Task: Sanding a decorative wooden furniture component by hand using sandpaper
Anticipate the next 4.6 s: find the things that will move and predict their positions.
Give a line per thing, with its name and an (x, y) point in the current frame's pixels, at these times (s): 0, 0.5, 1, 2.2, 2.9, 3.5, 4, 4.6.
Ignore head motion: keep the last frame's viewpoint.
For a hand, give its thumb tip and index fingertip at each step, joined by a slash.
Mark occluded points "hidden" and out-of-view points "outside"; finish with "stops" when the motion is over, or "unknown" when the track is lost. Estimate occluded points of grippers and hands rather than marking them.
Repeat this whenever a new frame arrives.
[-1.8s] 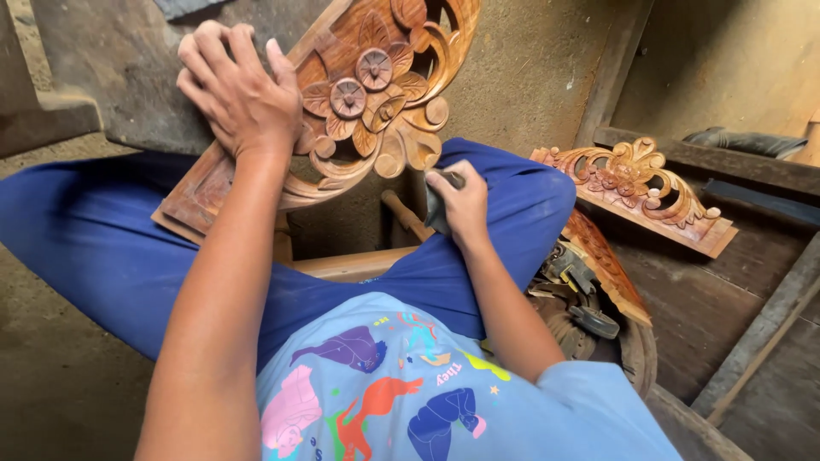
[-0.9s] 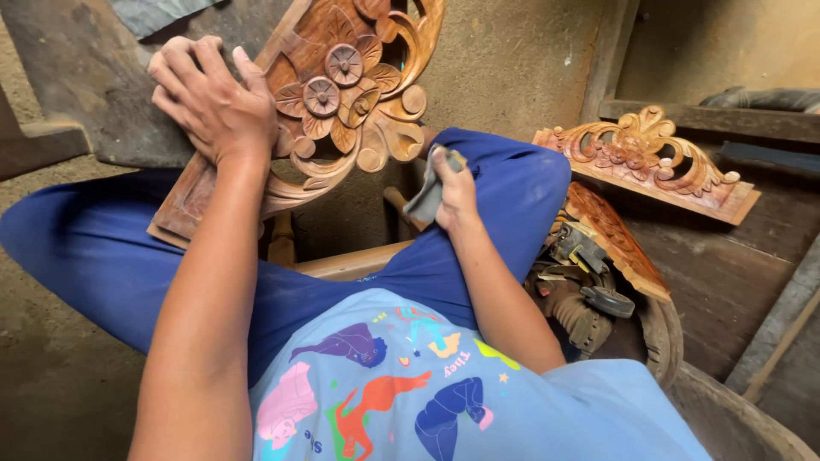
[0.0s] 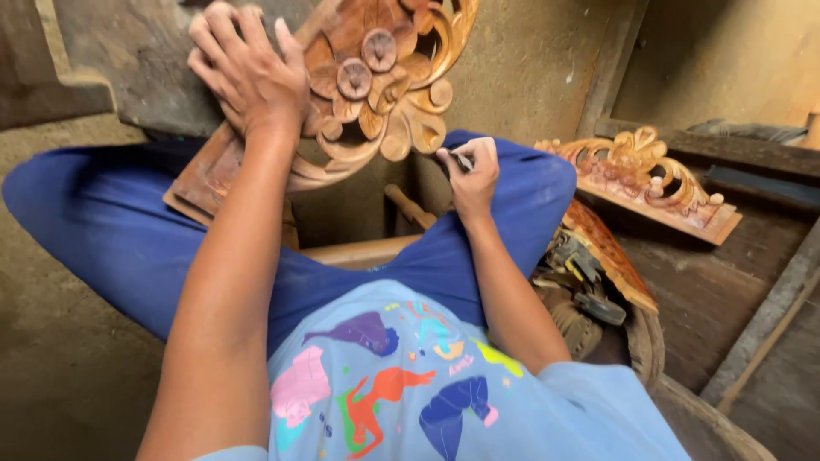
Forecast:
carved wooden floral panel: (368, 70) (370, 83) (371, 81) (377, 81) (369, 79) (359, 53) (360, 43) (375, 47)
small folded gray sandpaper: (457, 161) (453, 141) (448, 134) (431, 130) (460, 132) (481, 162) (448, 156) (408, 179)
left hand: (282, 37)/(259, 30) (282, 38)/(261, 35) (282, 36)/(261, 31) (294, 39)/(269, 36) (285, 39)/(264, 30) (270, 25)/(247, 7) (270, 132)/(238, 96) (406, 217)/(401, 183)
right hand: (440, 162)/(453, 163) (446, 130)/(456, 128) (433, 126)/(437, 115) (427, 126)/(426, 119) (450, 132)/(447, 119) (483, 139)/(484, 134) (455, 143)/(457, 135) (399, 152)/(407, 154)

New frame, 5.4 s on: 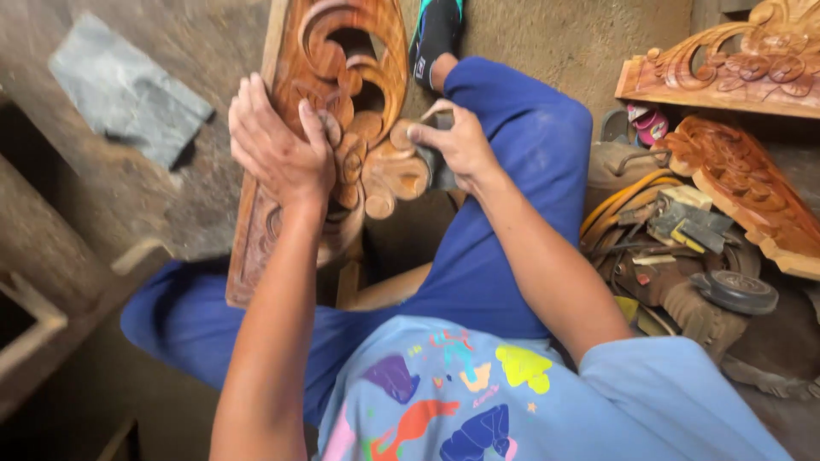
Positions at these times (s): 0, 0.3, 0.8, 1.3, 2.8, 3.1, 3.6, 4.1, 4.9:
carved wooden floral panel: (331, 118) (329, 123) (330, 126) (335, 128) (312, 158) (325, 155) (304, 163) (306, 159) (307, 168)
small folded gray sandpaper: (438, 156) (448, 167) (441, 164) (431, 137) (346, 206) (319, 212) (328, 185) (327, 180) (341, 182)
left hand: (306, 115)/(254, 90) (307, 117)/(252, 87) (308, 118)/(253, 87) (311, 114)/(257, 87) (348, 200)/(351, 205) (344, 218)/(344, 200) (364, 185)/(351, 154) (360, 180)/(355, 160) (371, 176)/(361, 149)
right hand: (409, 138)/(423, 134) (423, 147)/(432, 140) (421, 154)/(430, 147) (411, 131)/(416, 118) (383, 193)/(371, 167) (409, 37)/(412, 28) outside outside (368, 6)/outside

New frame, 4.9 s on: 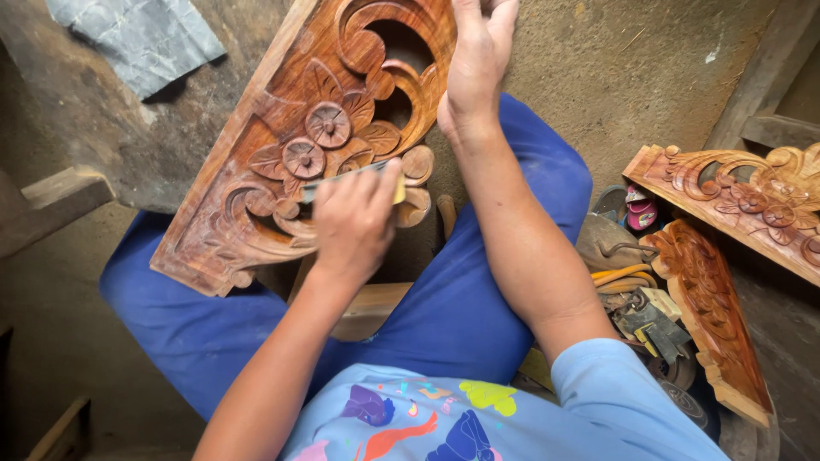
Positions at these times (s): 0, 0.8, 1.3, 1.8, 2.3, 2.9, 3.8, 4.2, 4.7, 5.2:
carved wooden floral panel: (320, 145) (324, 134) (321, 132) (320, 137) (322, 133) (321, 132) (322, 133) stops
small folded gray sandpaper: (355, 182) (398, 165) (363, 171) (372, 173) (357, 174) (369, 176) (336, 175) (350, 169) (340, 147) (353, 178)
left hand: (391, 186)/(392, 153) (406, 157)/(404, 161) (382, 188)/(382, 156) (372, 173)/(376, 154) (358, 189)/(364, 170) (371, 186)/(375, 160) (389, 180)/(384, 162) (399, 188)/(401, 167) (396, 163)/(396, 143) (396, 186)/(397, 159)

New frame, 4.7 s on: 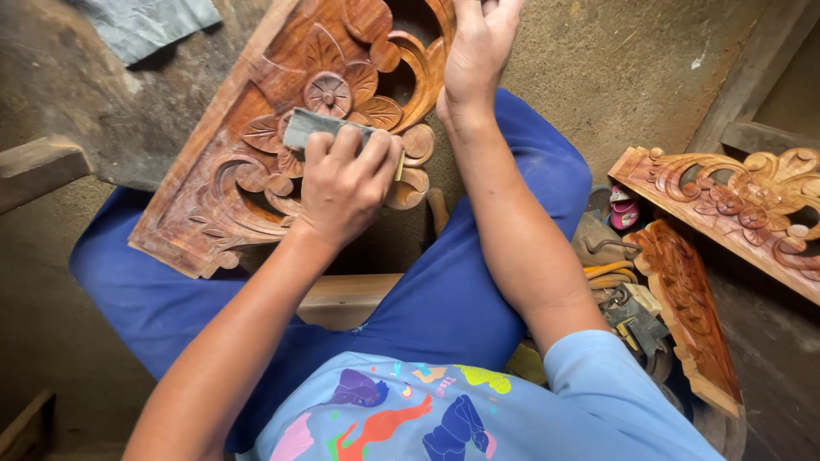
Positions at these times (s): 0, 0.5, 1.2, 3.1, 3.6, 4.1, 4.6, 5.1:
carved wooden floral panel: (320, 110) (321, 116) (323, 114) (327, 116) (327, 114) (322, 112) (319, 105) (298, 102)
small folded gray sandpaper: (336, 132) (348, 165) (394, 167) (362, 184) (345, 194) (398, 222) (366, 273) (376, 267)
left hand: (392, 152)/(393, 131) (391, 175)/(393, 147) (420, 172)/(421, 147) (406, 202)/(413, 180) (404, 202)/(403, 199) (411, 196)/(398, 194) (387, 207)/(385, 210) (370, 255)/(357, 246)
right hand: outside outside outside outside outside outside outside (390, 285)/(361, 246)

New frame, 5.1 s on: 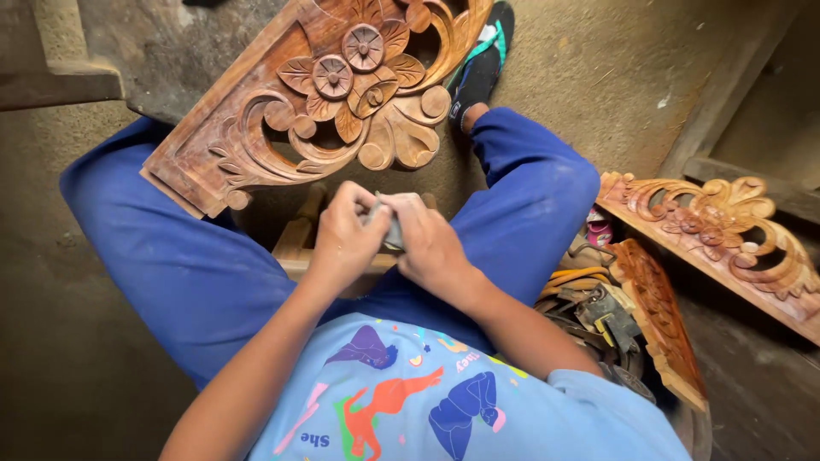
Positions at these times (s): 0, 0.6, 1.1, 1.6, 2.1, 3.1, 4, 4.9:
carved wooden floral panel: (350, 67) (362, 70) (398, 53) (397, 59) (399, 57) (399, 57) (409, 53) (414, 54)
small folded gray sandpaper: (389, 225) (512, 177) (434, 138) (437, 119) (424, 138) (425, 105) (426, 143) (451, 151)
left hand: (385, 214)/(373, 207) (343, 152)/(349, 145) (338, 12)/(308, 5) (340, 20)/(339, 39) (345, 23)/(333, 31) (345, 18)/(335, 31) (356, 27)/(345, 38) (357, 27)/(357, 41)
right hand: (399, 246)/(383, 198) (490, 176)/(504, 162) (435, 141)/(447, 138) (424, 124)/(432, 110) (412, 136)/(432, 133) (415, 108)/(428, 110) (421, 139)/(422, 133) (440, 168)/(431, 160)

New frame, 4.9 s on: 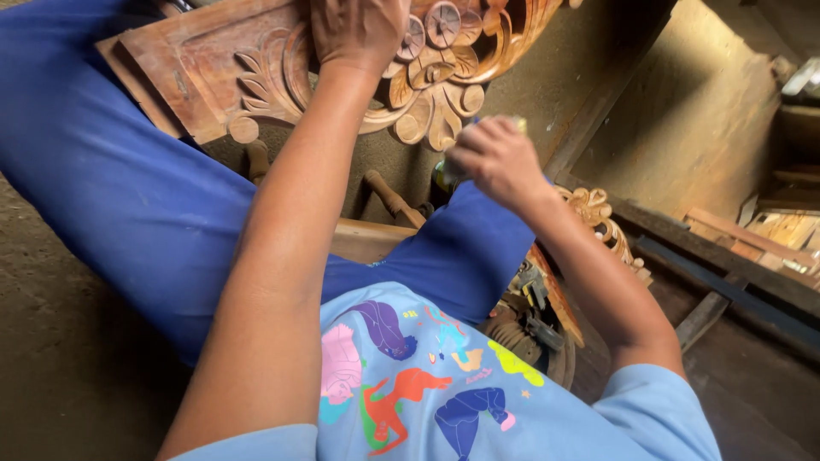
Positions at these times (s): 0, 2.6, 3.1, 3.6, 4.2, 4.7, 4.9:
carved wooden floral panel: (425, 37) hidden (397, 52) (408, 31) (408, 31) (391, 48) (404, 48)
small folded gray sandpaper: (471, 143) (389, 172) (302, 169) (404, 205) (490, 174) (471, 132) (489, 118)
left hand: outside (387, 182)/(381, 181) (304, 151)/(295, 151) (406, 199)/(391, 198) (408, 156)/(422, 105) outside outside

